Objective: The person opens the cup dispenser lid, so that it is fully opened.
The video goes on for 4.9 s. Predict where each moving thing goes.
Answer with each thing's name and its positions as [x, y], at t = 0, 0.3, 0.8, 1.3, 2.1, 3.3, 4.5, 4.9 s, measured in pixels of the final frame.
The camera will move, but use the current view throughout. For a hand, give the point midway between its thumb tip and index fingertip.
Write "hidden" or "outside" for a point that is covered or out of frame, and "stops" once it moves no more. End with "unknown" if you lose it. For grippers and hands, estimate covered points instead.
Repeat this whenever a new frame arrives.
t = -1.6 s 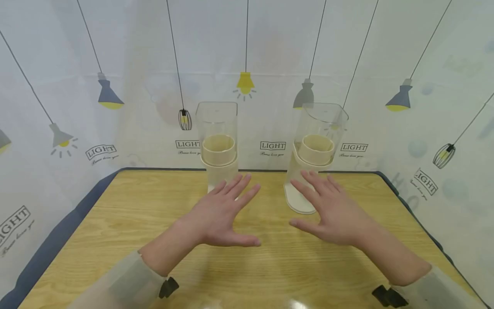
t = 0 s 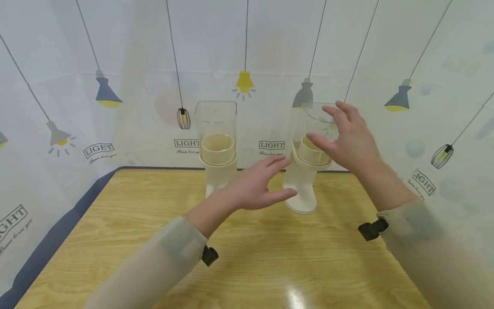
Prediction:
left hand: [290, 174] [295, 164] [292, 152] [297, 149] [308, 152] stops

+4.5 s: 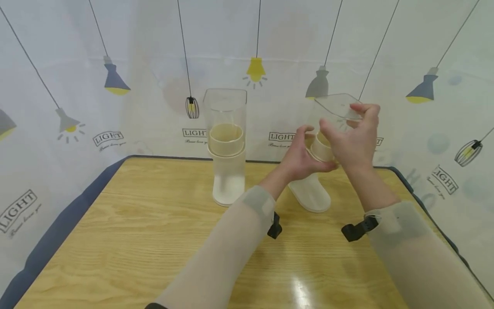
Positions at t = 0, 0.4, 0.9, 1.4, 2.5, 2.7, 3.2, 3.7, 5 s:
clear plastic dispenser lid: [332, 123] [333, 122] [334, 121] [335, 120] [348, 112] [352, 110] [375, 101] [399, 113] [386, 174]
right hand: [333, 113] [336, 112] [337, 111] [338, 110] [352, 103] [358, 100] [380, 93] [403, 103] [387, 162]

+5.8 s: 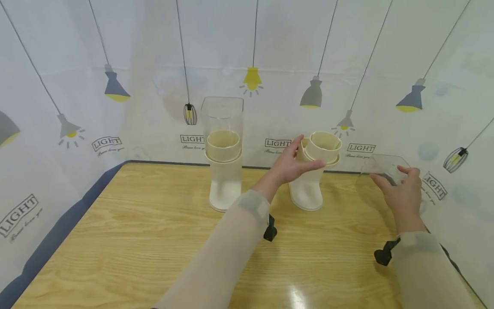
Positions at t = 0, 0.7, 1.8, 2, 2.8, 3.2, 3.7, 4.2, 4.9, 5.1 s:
left hand: [310, 148] [309, 148] [298, 161] [293, 166] [230, 169] [204, 158] [202, 147] [209, 137] [219, 134] [221, 135]
right hand: [382, 169] [381, 168] [378, 150] [364, 152] [303, 158] [278, 153] [256, 136] [233, 115] [217, 125] [219, 124]

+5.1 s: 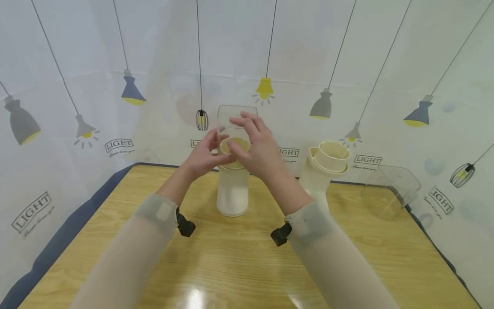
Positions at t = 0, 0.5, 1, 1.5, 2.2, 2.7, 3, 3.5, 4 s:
left hand: [232, 141] [233, 152] [235, 157] [238, 160] stops
right hand: [232, 132] [234, 133] [239, 136] [244, 137] [242, 136] [240, 131] stops

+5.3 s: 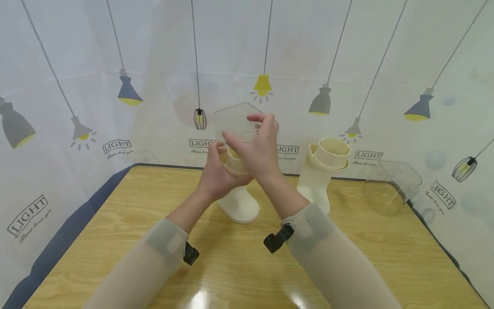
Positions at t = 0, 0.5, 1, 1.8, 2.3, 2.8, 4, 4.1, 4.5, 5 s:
clear plastic dispenser lid: [239, 131] [241, 131] [246, 122] [275, 116] [328, 128] [362, 168] [401, 208] [405, 211] [413, 215] [415, 214]
cream cup dispenser base: [239, 182] [238, 182] [239, 182] [237, 181] [235, 179] [234, 177] [235, 174] [235, 173] stops
left hand: [240, 158] [240, 157] [239, 157] [234, 160] [230, 157] [227, 154] [229, 150] [229, 150] stops
right hand: [239, 126] [242, 127] [250, 118] [282, 116] [331, 132] [360, 168] [395, 200] [399, 200] [413, 201] [418, 205]

